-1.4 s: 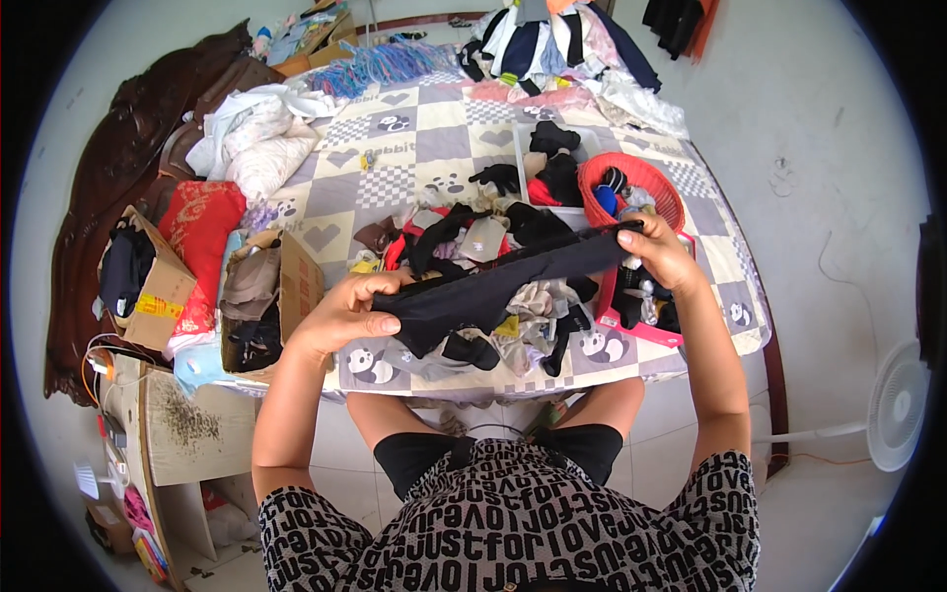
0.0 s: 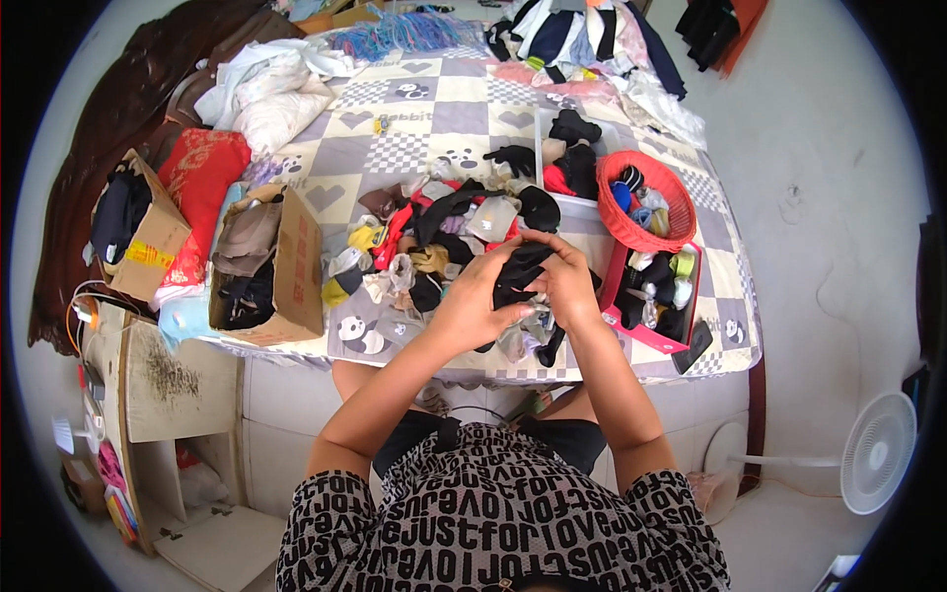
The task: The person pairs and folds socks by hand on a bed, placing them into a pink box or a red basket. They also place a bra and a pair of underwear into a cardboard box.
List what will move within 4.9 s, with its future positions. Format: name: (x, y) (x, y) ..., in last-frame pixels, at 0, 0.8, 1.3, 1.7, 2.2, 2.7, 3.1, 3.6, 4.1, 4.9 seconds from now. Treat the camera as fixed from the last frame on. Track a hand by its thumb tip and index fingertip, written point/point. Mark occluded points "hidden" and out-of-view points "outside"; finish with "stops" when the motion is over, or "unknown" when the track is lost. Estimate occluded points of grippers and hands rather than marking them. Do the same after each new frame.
black underwear: (519, 274) (482, 316) (512, 334) (497, 338) (489, 351) (503, 332) (512, 321) (514, 327) (506, 348) (491, 344)
left hand: (521, 290)/(514, 247) (477, 268)/(479, 261) (489, 296)/(518, 296) (510, 334)/(515, 340) (491, 332)/(501, 336) (496, 325)/(502, 317) (506, 334)/(499, 328) (489, 326)/(491, 327) (505, 335)/(500, 322) (482, 342)/(482, 334)
right hand: (538, 260)/(520, 240) (489, 361)/(483, 350) (518, 330)/(512, 313) (519, 333)/(509, 320) (516, 358)/(507, 347) (497, 346)/(507, 307) (519, 326)/(525, 308) (518, 329)/(521, 318) (517, 338)/(505, 332) (507, 339)/(494, 332)

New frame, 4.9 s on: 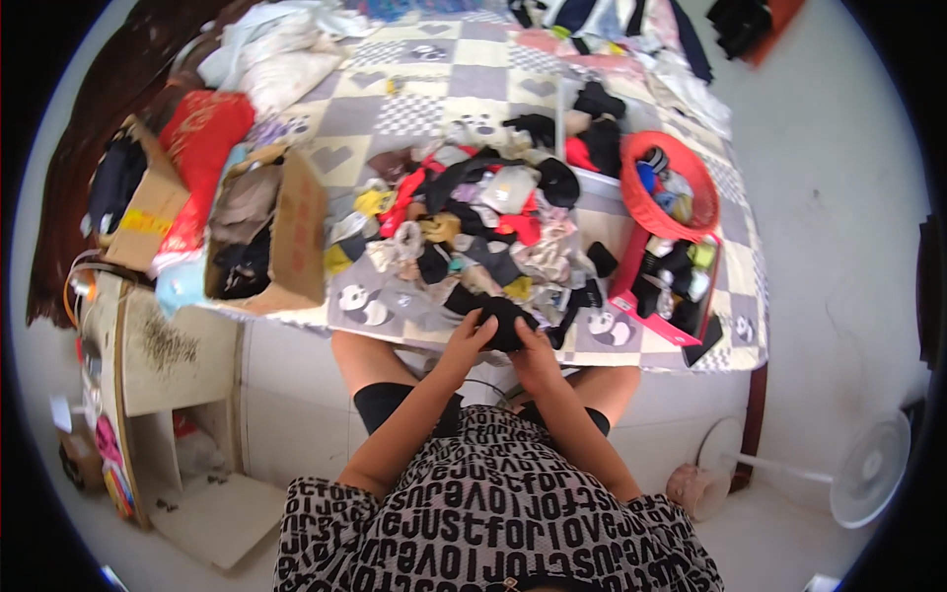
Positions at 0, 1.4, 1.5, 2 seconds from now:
black underwear: (502, 324) (483, 302) (466, 306) (466, 306)
left hand: (493, 320)/(492, 311) (492, 338)/(467, 301) stops
right hand: (519, 320)/(506, 310) (718, 338)/(721, 346) (706, 332)/(712, 355) (696, 325)/(711, 355)

